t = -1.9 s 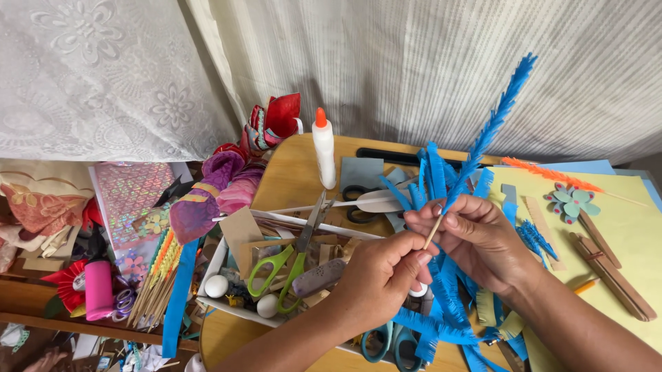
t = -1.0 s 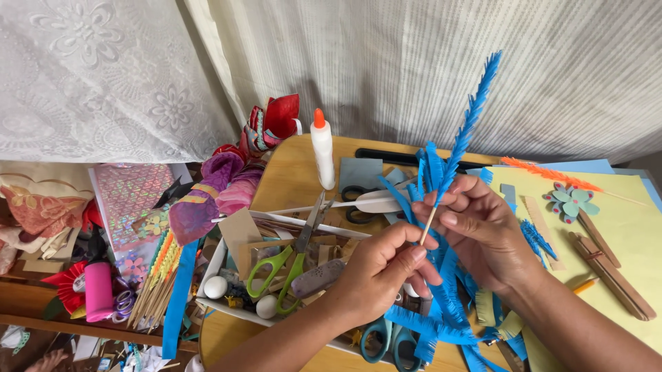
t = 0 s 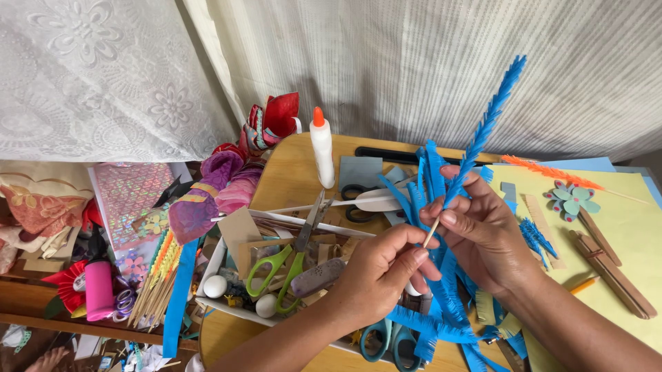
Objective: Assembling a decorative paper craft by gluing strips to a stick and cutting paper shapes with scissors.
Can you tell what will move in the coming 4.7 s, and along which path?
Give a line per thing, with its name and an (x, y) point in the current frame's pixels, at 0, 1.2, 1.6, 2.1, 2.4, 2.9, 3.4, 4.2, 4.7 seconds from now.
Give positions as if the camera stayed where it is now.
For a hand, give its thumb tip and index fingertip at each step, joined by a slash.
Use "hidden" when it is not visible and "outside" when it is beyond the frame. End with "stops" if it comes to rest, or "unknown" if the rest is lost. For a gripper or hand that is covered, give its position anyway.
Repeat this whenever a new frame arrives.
blue fringed paper-wrapped skewer: (475, 151) (461, 149) (469, 153) (466, 155) (465, 156) (466, 159) (468, 157) (478, 157) (497, 163)
right hand: (444, 217)/(444, 172) (449, 214)/(456, 172) (453, 214)/(466, 163) (453, 211)/(461, 168) (456, 210)/(459, 170) (455, 215)/(448, 196) (451, 217)/(430, 208) (445, 221)/(446, 222) (449, 221)/(445, 216)

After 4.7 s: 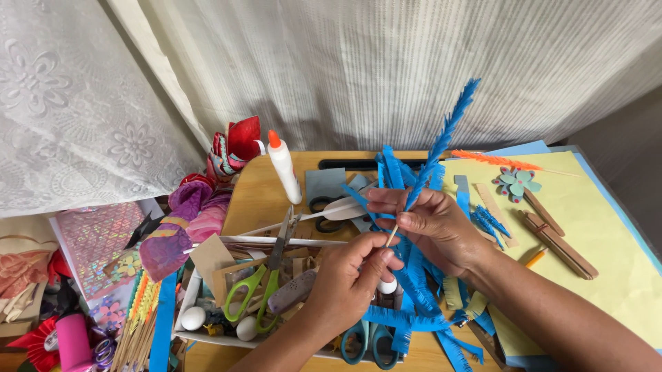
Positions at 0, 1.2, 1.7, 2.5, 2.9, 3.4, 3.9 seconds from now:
blue fringed paper-wrapped skewer: (432, 162) (416, 160) (416, 158) (425, 155) (422, 154) (419, 150) (420, 149)
right hand: (400, 220)/(397, 216) (402, 215)/(404, 218) (397, 222)/(392, 207) (399, 222)/(384, 209) (399, 209)/(390, 212) stops

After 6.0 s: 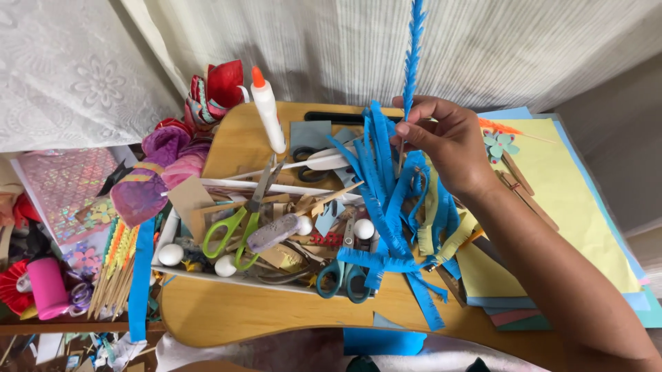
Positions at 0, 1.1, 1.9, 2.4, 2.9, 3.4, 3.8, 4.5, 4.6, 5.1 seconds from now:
blue fringed paper-wrapped skewer: (411, 77) (437, 117) (428, 125) (428, 122) (454, 111) (545, 75) (510, 119) (528, 125) (536, 134) (532, 140)
left hand: outside (422, 107)/(422, 110) (409, 81)/(375, 96) (369, 141)/(366, 133) (414, 217)/(408, 210) (389, 216)/(385, 211) (377, 211)/(376, 200) (375, 210)/(374, 200) (375, 210)/(374, 200) (372, 200)/(370, 191)
right hand: (398, 123)/(407, 125) (418, 186)/(430, 179) (418, 189)/(426, 181) (419, 182)/(424, 176) (417, 175)/(424, 176) (510, 127)/(521, 125) (529, 133)/(530, 129) (534, 139)/(539, 138) (539, 146)/(543, 145) (542, 150)/(549, 141)

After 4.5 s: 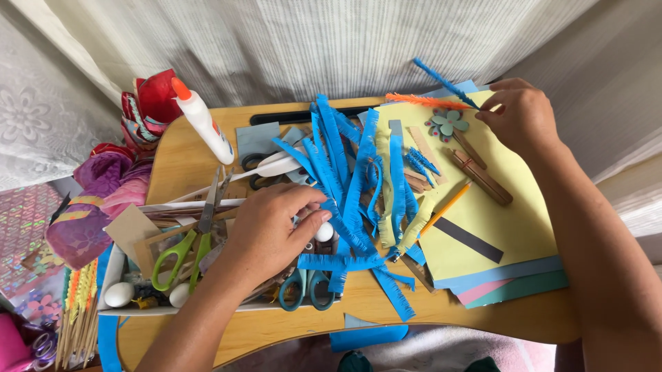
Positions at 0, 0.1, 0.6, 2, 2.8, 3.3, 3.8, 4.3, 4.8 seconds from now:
blue fringed paper-wrapped skewer: (471, 102) (480, 110) (476, 117) stops
rubber-banded bundle of popsicle sticks: (416, 181) (416, 181) (416, 181) (416, 181) (416, 181) (416, 181) (416, 181) (383, 166) (377, 147)
yellow fringed paper strip: (388, 191) (388, 191) (388, 191) (388, 191) (397, 181) (380, 188) (384, 222) (348, 213) (348, 192)
bunch of blue fringed paper strips: (349, 191) (349, 191) (349, 191) (349, 191) (349, 191) (349, 191) (335, 170) (347, 201) (351, 215)
left hand: (326, 215)/(324, 204) (326, 214)/(325, 204) (319, 205)/(317, 196) (278, 203)/(281, 203) (290, 196)/(285, 192) (310, 191)/(301, 183) (379, 197)/(391, 197) (340, 181)/(341, 190) (344, 178)/(351, 156)
right hand: (480, 114)/(485, 113) (486, 121)/(490, 119) (488, 125)/(494, 114) (381, 127)/(369, 117) (408, 145)/(390, 146) (406, 141)/(378, 143) (427, 143)/(387, 160) (381, 173)/(387, 163) (379, 147)/(366, 138)

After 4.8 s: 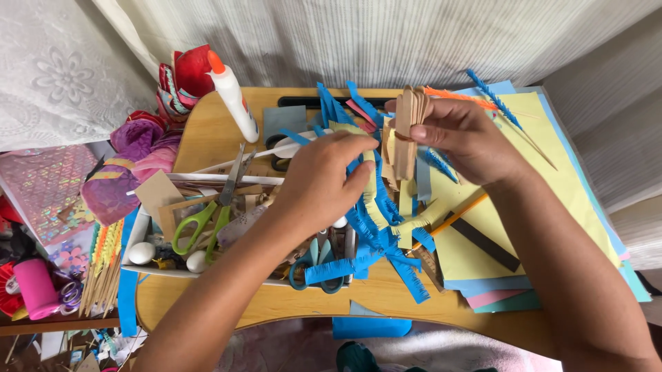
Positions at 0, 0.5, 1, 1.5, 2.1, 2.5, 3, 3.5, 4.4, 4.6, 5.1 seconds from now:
rubber-banded bundle of popsicle sticks: (408, 132) (374, 134) (364, 136) (369, 138) (372, 144) (438, 87) (384, 122) (384, 151) (462, 115) (477, 109) (483, 106)
single popsicle stick: hidden hidden hidden hidden (370, 141) (380, 166) (345, 165) (346, 173) (316, 109) (316, 124) (302, 112)
yellow fringed paper strip: (370, 178) (365, 197) (365, 197) (365, 197) (365, 197) (365, 197) (365, 197) (381, 165) (375, 173) stops
bunch of blue fringed paper strips: (370, 202) (351, 182) stops
left hand: (368, 163)/(378, 142) (375, 176)/(367, 149) (366, 170)/(366, 153) (358, 166)/(351, 165) (358, 174)/(363, 180) (363, 197)/(371, 191) (329, 184)/(320, 200) (319, 189)/(322, 200) (290, 142)/(309, 101) (313, 134)/(295, 142) (295, 124)/(296, 110)
right hand: (408, 135)/(395, 124) (397, 134)/(374, 124) (379, 156)/(364, 133) (378, 157)/(369, 133) (378, 153)/(365, 137) (435, 106)/(430, 92) (398, 146)/(396, 151) (410, 170)/(398, 149) (464, 126)/(454, 62) (476, 119)/(472, 51) (481, 117)/(479, 49)

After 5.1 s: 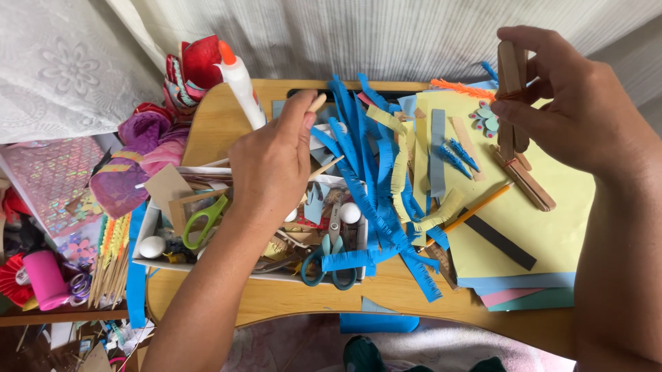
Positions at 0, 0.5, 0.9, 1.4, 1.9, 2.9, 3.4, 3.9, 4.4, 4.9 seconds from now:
rubber-banded bundle of popsicle sticks: (512, 98) (468, 130) (447, 156) (414, 190) stops
single popsicle stick: (316, 104) (299, 99) (303, 104) (319, 202) (315, 162) (273, 118) (297, 141) (324, 166) (296, 143) (306, 146)
light blue cut paper scrap: (316, 203) (316, 203) (316, 203) (316, 209) (327, 176) (334, 126) (347, 132) (373, 118) (351, 142) (356, 142)
left hand: (308, 117)/(310, 102) (296, 107)/(291, 115) (301, 112)/(292, 121) (295, 214)/(300, 211) (322, 169)/(291, 180) (307, 116)/(308, 128) (333, 135)/(341, 136) (324, 135)/(339, 109) (338, 137)/(336, 128) (338, 135)/(348, 140)
right hand: (502, 110)/(503, 38) (470, 133)/(455, 75) (449, 161)/(423, 118) (429, 172)/(400, 129) (411, 155)/(396, 125) (371, 137)/(358, 134) (367, 138)/(350, 151) (379, 125)/(379, 124) (363, 153)/(362, 128) (369, 133)/(368, 122)

